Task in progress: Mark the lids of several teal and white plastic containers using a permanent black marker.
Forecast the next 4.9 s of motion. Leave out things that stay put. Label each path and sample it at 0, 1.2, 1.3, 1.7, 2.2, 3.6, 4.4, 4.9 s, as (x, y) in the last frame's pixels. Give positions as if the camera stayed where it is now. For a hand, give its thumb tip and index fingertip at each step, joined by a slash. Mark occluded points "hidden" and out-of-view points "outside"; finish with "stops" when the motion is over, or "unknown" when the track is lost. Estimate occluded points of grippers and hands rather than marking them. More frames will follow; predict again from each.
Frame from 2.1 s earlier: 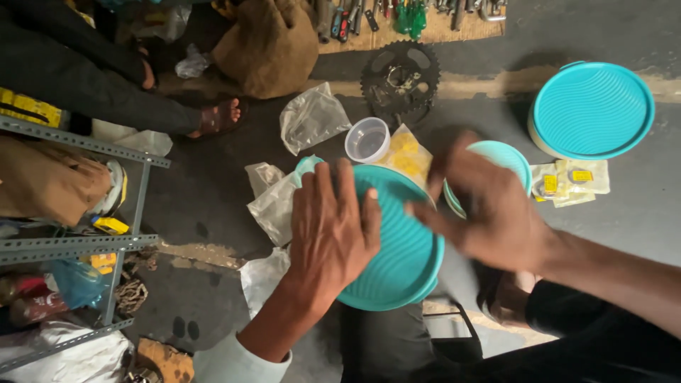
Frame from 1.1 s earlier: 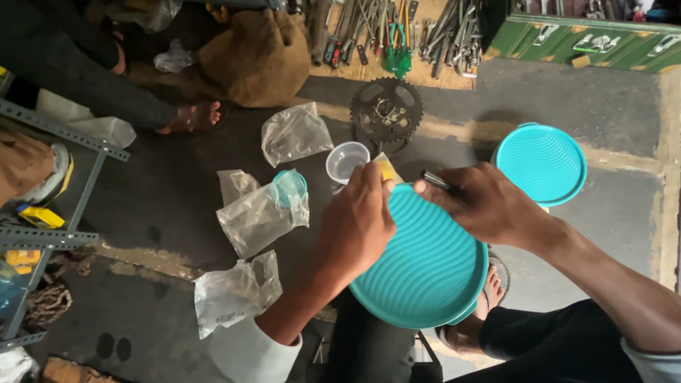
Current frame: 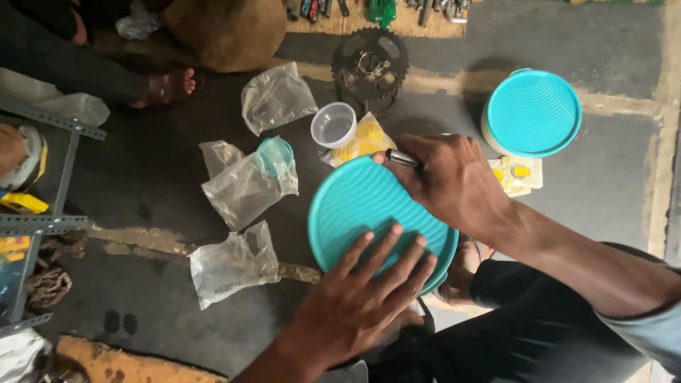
translucent container with teal ribbed lid and yellow contents: (381, 226) (345, 225) (342, 225) (343, 219) (353, 217) (357, 223) (386, 216) (369, 177)
black permanent marker: (408, 161) (370, 167) (370, 168) (377, 162) (380, 159) (402, 165) hidden hidden
left hand: (418, 317)/(422, 253) (412, 265)/(400, 226) (408, 261)/(396, 222) (376, 287)/(374, 236) (361, 290)/(352, 241) (323, 250)/(296, 210) (291, 231)/(295, 194) (279, 189)/(283, 158)
right hand: (381, 162)/(398, 158) (366, 173)/(384, 170) (362, 172)/(376, 166) (375, 163)/(385, 163) (378, 161)/(379, 145) (396, 166)/(388, 155) (417, 177)/(435, 161) (405, 142)/(405, 147)

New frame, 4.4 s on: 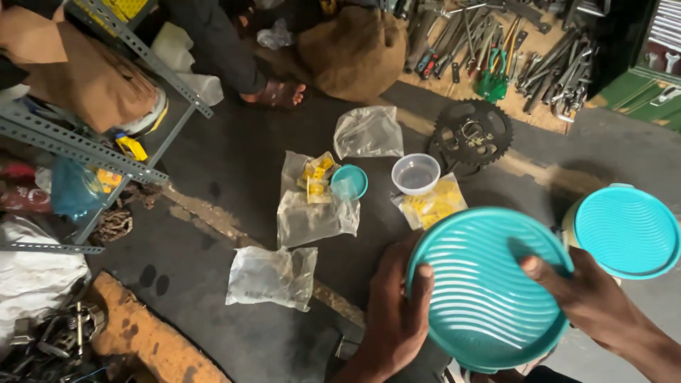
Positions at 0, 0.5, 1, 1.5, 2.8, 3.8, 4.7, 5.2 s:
translucent container with teal ribbed lid and yellow contents: (490, 289) (485, 247) (471, 272) (444, 277) (456, 288) (451, 294) stops
black permanent marker: hidden hidden hidden (520, 254) outside outside (511, 278) (532, 306)
left hand: (425, 266)/(424, 235) (418, 226)/(420, 201) (407, 231)/(395, 224) (385, 234)/(395, 225) (409, 230)/(417, 215) (404, 237)/(414, 222) (407, 237)/(409, 237) (409, 238)/(406, 216)
right hand: (523, 265)/(538, 256) (528, 229)/(516, 232) (515, 231)/(526, 236) (492, 269)/(521, 299) (492, 366)/(469, 362) (476, 375)/(484, 350) (503, 294)/(490, 269) (500, 302)/(491, 262)

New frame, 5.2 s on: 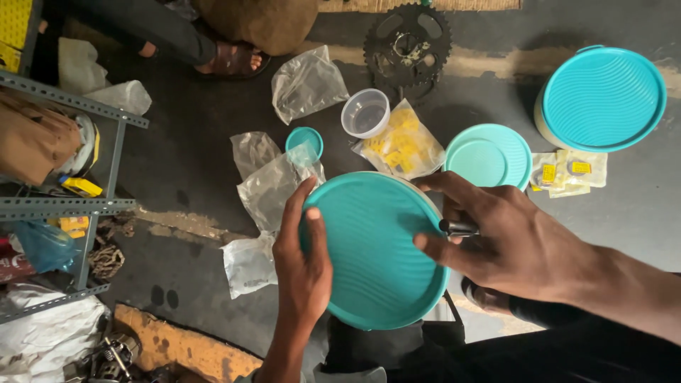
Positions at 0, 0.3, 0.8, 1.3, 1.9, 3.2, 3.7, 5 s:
translucent container with teal ribbed lid and yellow contents: (376, 250) (379, 256) (374, 255) (371, 255) (385, 247) (398, 262) (403, 267) (401, 259)
black permanent marker: (460, 229) (446, 235) (450, 220) (440, 220) (463, 299) (426, 334) (437, 327) (487, 326)
left hand: (311, 209)/(312, 180) (354, 223)/(321, 189) (356, 224)/(329, 197) (366, 251)/(383, 197) (429, 280)/(414, 197) (418, 266)/(381, 202) (427, 266)/(421, 241) (414, 275)/(428, 258)
right hand: (420, 241)/(415, 194) (425, 228)/(425, 204) (407, 239)/(417, 204) (404, 247)/(404, 205) (432, 309)/(440, 289) (417, 303)/(439, 310) (420, 302)/(442, 297) (427, 294)/(436, 277)

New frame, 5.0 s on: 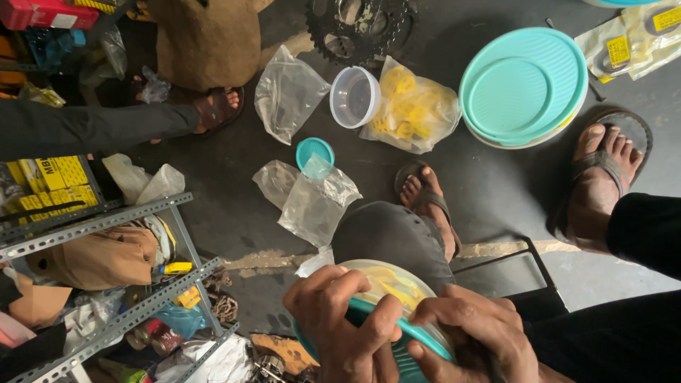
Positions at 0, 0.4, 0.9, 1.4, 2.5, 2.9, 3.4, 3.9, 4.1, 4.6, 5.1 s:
translucent container with teal ribbed lid and yellow contents: (370, 316) (369, 318) (373, 319) (376, 336) (364, 340) (341, 361) (347, 345) (348, 338) (349, 335) (354, 343) (350, 346)
black permanent marker: (494, 367) (478, 365) (461, 363) (457, 355) (470, 367) (476, 372) (464, 369) (449, 377) (450, 373) hidden hidden
left hand: (395, 324)/(397, 307) (397, 322)/(399, 296) (392, 308)/(402, 295) (398, 310)/(397, 292) (367, 332)/(352, 315) (368, 341)/(354, 319) (377, 324)/(374, 304) (379, 328)/(371, 295) (380, 320)/(374, 291) (368, 314)/(363, 284) (365, 310)/(357, 276)
right hand: (412, 345)/(419, 319) (408, 336)/(422, 310) (411, 334)/(437, 313) (432, 337)/(439, 305) (426, 297)/(448, 294) (405, 339)/(411, 319) (401, 341)/(418, 321) (391, 340)/(427, 342) (393, 338)/(426, 339) (388, 345)/(416, 297) (385, 331)/(397, 282)

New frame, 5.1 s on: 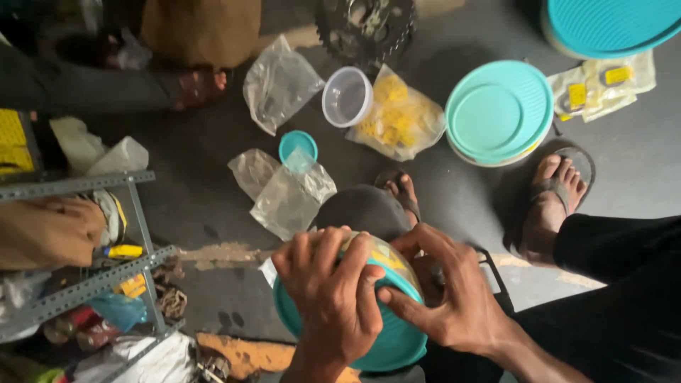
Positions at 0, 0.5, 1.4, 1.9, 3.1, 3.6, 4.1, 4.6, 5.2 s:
translucent container with teal ribbed lid and yellow contents: (351, 302) (349, 307) (397, 267) (409, 189) (477, 163) (464, 167) (472, 155) (445, 120) (461, 189)
black permanent marker: hidden hidden hidden (570, 201) (573, 46) (547, 91) (567, 76) outside (640, 196)
left hand: (377, 264)/(369, 235) (292, 319)/(267, 290) (269, 283)/(294, 196) (290, 190)/(311, 143) (381, 137)/(402, 114) (347, 127)/(379, 158) (349, 114)/(377, 98) (377, 133)/(421, 122) (372, 137)/(429, 160)
right hand: (384, 293)/(396, 251) (383, 293)/(391, 253) (547, 242)/(473, 148) (500, 80)/(530, 171) (510, 110)/(555, 79) (499, 166)/(561, 144) (511, 143)/(571, 116) (582, 92)/(571, 64) (533, 236)/(515, 148)

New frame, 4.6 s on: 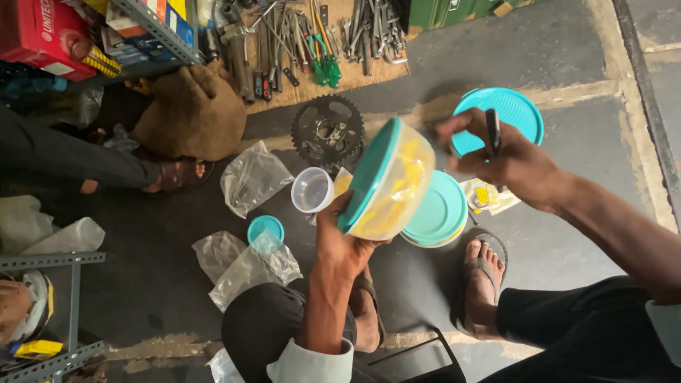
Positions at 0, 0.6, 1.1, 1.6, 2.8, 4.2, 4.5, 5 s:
translucent container with teal ribbed lid and yellow contents: (387, 181) (403, 210) (386, 180) (359, 171) (365, 171) (499, 226) (457, 213) (442, 212)
black permanent marker: (493, 135) (484, 194) (475, 209) (452, 213) (424, 230) outside (554, 258) (538, 265)
left hand: (343, 189)/(372, 183) (344, 184)/(380, 199) (351, 203)/(348, 183) (319, 192)/(345, 170) (322, 193)/(363, 171) (472, 264)/(469, 217) (444, 255)/(436, 214) (435, 258)/(422, 226)
right hand: (454, 158)/(448, 147) (445, 230)/(428, 174) (466, 217)/(442, 192) (443, 208)/(438, 212) (412, 234)/(408, 240) (565, 276)/(628, 165) (550, 243)/(553, 205) (529, 264)/(507, 244)

